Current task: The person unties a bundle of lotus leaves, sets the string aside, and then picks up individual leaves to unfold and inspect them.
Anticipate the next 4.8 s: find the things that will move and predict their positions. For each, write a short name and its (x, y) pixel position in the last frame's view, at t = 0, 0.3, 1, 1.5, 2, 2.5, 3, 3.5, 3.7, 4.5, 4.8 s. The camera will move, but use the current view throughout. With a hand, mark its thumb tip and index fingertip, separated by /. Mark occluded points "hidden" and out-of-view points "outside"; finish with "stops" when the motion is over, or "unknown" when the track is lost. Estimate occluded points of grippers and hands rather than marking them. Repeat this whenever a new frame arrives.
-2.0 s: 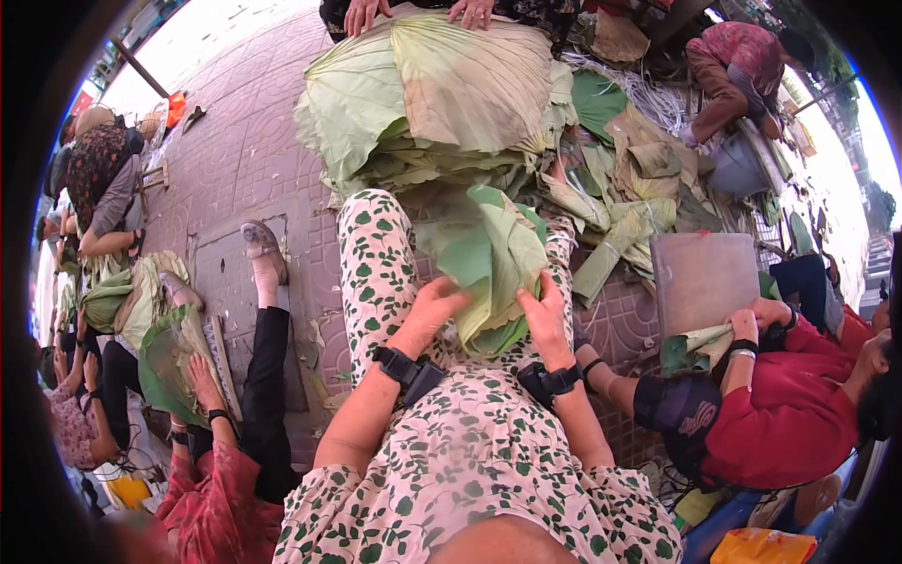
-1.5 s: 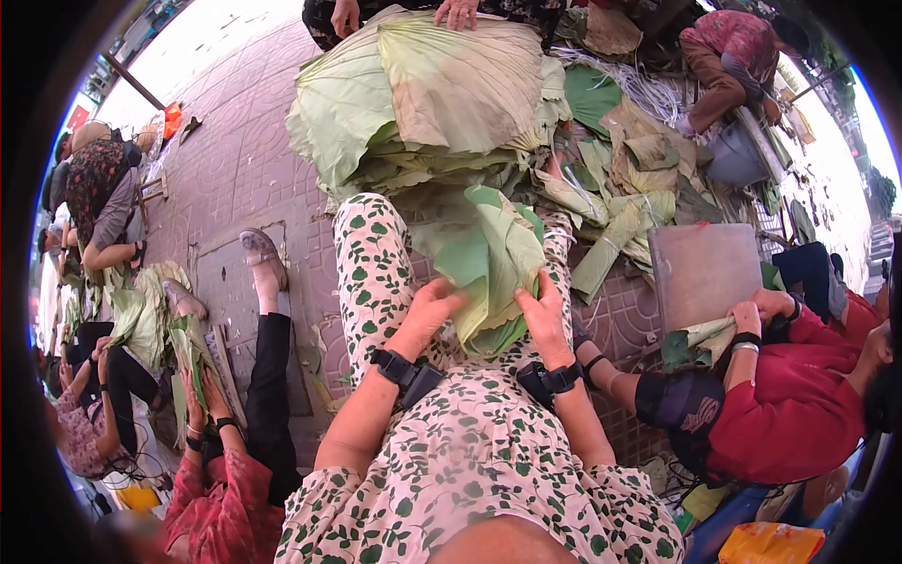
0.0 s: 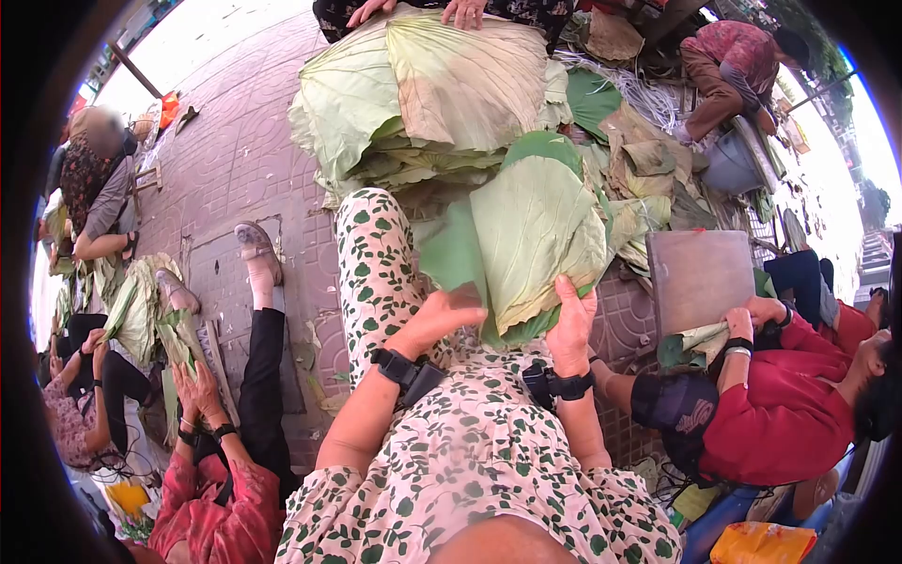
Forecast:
green lotus leaf: (524, 243) (503, 251) (490, 265) (495, 267) (478, 278) (484, 276) (490, 275) stops
left hand: (483, 311)/(485, 289) (460, 284)/(462, 272) (491, 323)/(487, 297) (483, 320)/(482, 299) (475, 303)/(477, 293) (476, 304)/(478, 293) (478, 309)/(483, 294) (479, 310)/(480, 297) (479, 310)/(479, 299) (474, 303)/(472, 293) (474, 303)/(473, 291)
right hand: (561, 278)/(569, 257) (515, 286)/(520, 265) (500, 290)/(497, 274) (507, 286)/(502, 271) (489, 297)/(486, 280) (492, 296)/(490, 276) (499, 299)/(497, 276) stops

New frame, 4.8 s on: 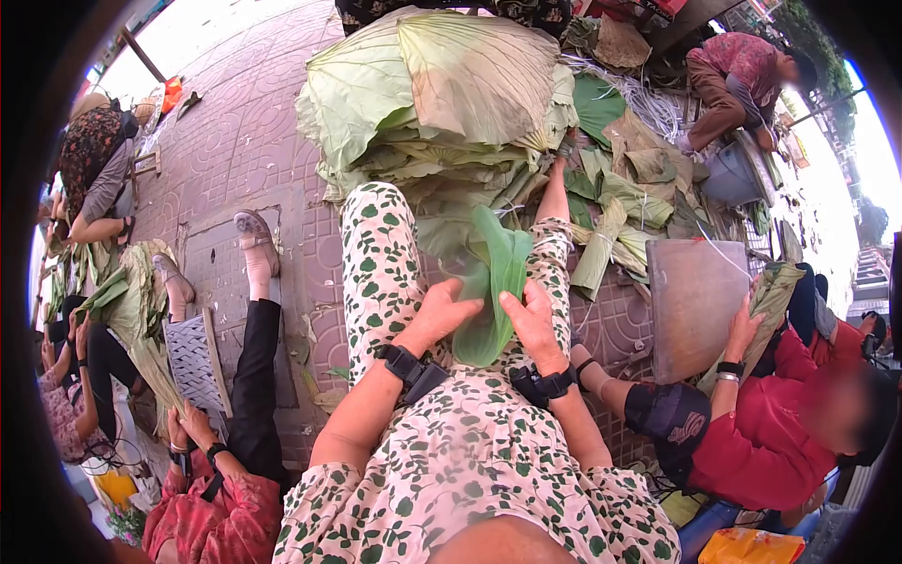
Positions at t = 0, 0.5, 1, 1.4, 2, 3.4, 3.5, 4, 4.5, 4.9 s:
green lotus leaf: (493, 282) (492, 283) (489, 285) (489, 293) (491, 291) (517, 294) (517, 295) (519, 294) (509, 302) (505, 298)
left hand: (478, 302)/(476, 291) (479, 304)/(471, 300) (478, 305)/(468, 302) (479, 306)/(471, 300) (469, 288)/(469, 277) (465, 292)/(470, 268) (465, 291)/(472, 268) (467, 291)/(474, 266) stops
right hand: (505, 296)/(502, 278) (502, 298)/(500, 280) (502, 297)/(499, 281) (502, 296)/(499, 283) (511, 290)/(506, 275) (645, 338)/(654, 316) (663, 367)/(670, 347) (750, 418)/(754, 399) (550, 267)/(545, 239) (497, 286)/(494, 270)

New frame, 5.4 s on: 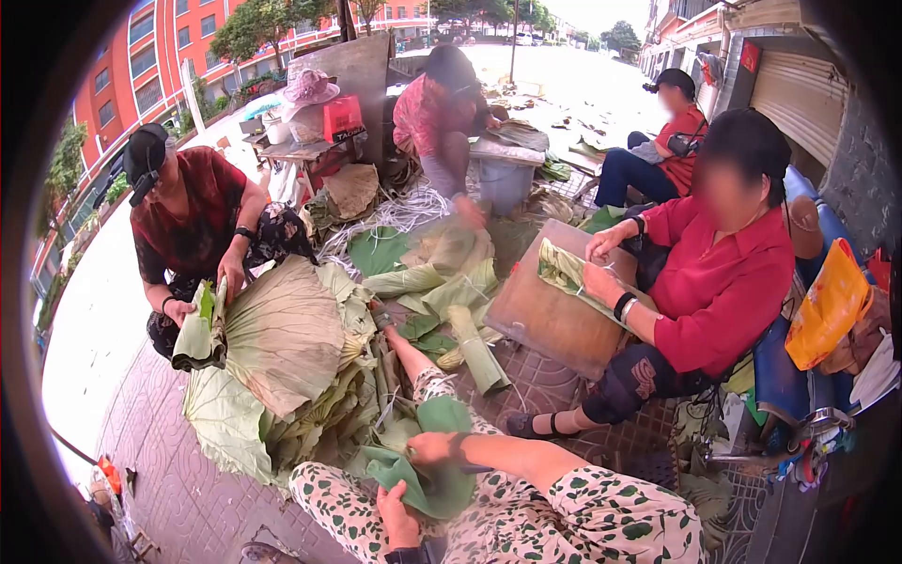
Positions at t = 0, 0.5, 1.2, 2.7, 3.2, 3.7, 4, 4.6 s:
green lotus leaf: (430, 465) (425, 467) (426, 468) (377, 456) (328, 466) (336, 482) (339, 486) (384, 395)
green lotus leaf: hidden hidden hidden (381, 513) (277, 547) (301, 540) (291, 546) (313, 521)
left hand: (402, 484)/(393, 471) (403, 484)/(393, 471) (403, 483)/(395, 472) (354, 512)/(344, 499) outside outside outside/(376, 563) (340, 563)/(340, 558)
right hand: (413, 462)/(413, 450) (412, 459)/(414, 452) (415, 459)/(417, 456) (406, 446)/(393, 437) (378, 471)/(349, 448) (387, 477)/(360, 453) (401, 490)/(371, 461) (442, 437)/(415, 388)

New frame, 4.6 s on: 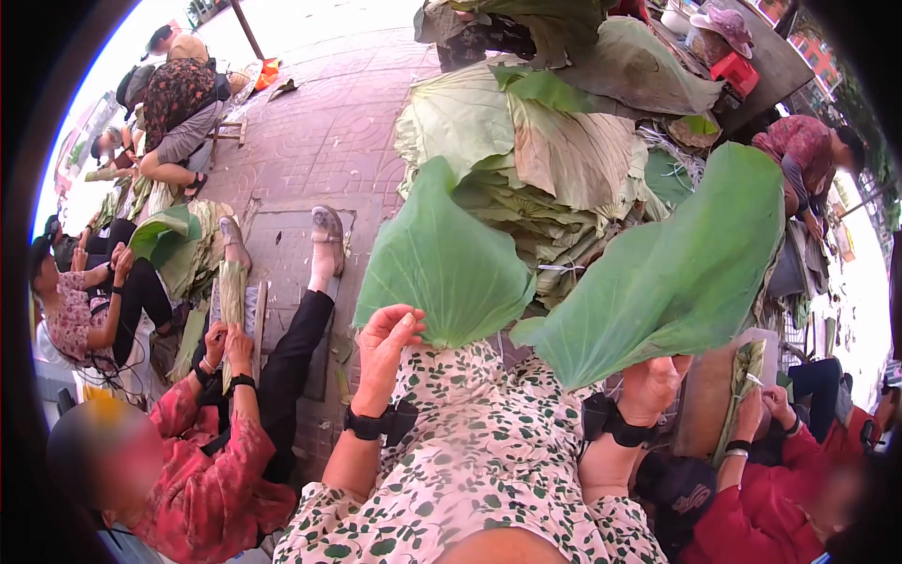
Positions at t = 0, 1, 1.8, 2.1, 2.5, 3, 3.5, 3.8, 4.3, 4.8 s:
green lotus leaf: (665, 282) (468, 233) (433, 268) (467, 259) (472, 258) (466, 257) (465, 257) (472, 261) (493, 265) (478, 261)
left hand: (410, 316)/(414, 312) (428, 345)/(431, 325) (276, 293)/(270, 283) (453, 336)/(433, 289) (453, 325)/(459, 289) (441, 312)/(439, 284) (438, 312)/(437, 285) (448, 313)/(449, 289) (470, 318)/(473, 293) (470, 316)/(472, 290)
right hand: (660, 363)/(681, 309) (529, 282)/(533, 249) (500, 315)/(502, 298) (495, 317)/(496, 299) (528, 318)/(528, 304) (615, 361)/(617, 347) (637, 363)/(641, 345) (616, 361)/(618, 343) (575, 342)/(573, 329) (580, 314)/(578, 303)

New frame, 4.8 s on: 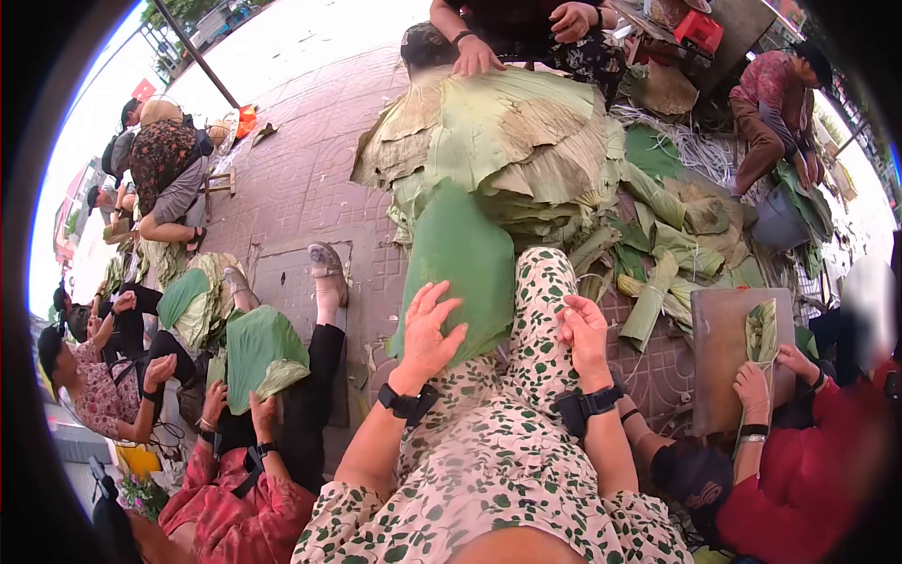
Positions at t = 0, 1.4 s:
green lotus leaf: (458, 275) (431, 263)
right hand: (569, 309)/(567, 298) (829, 351)/(835, 323)

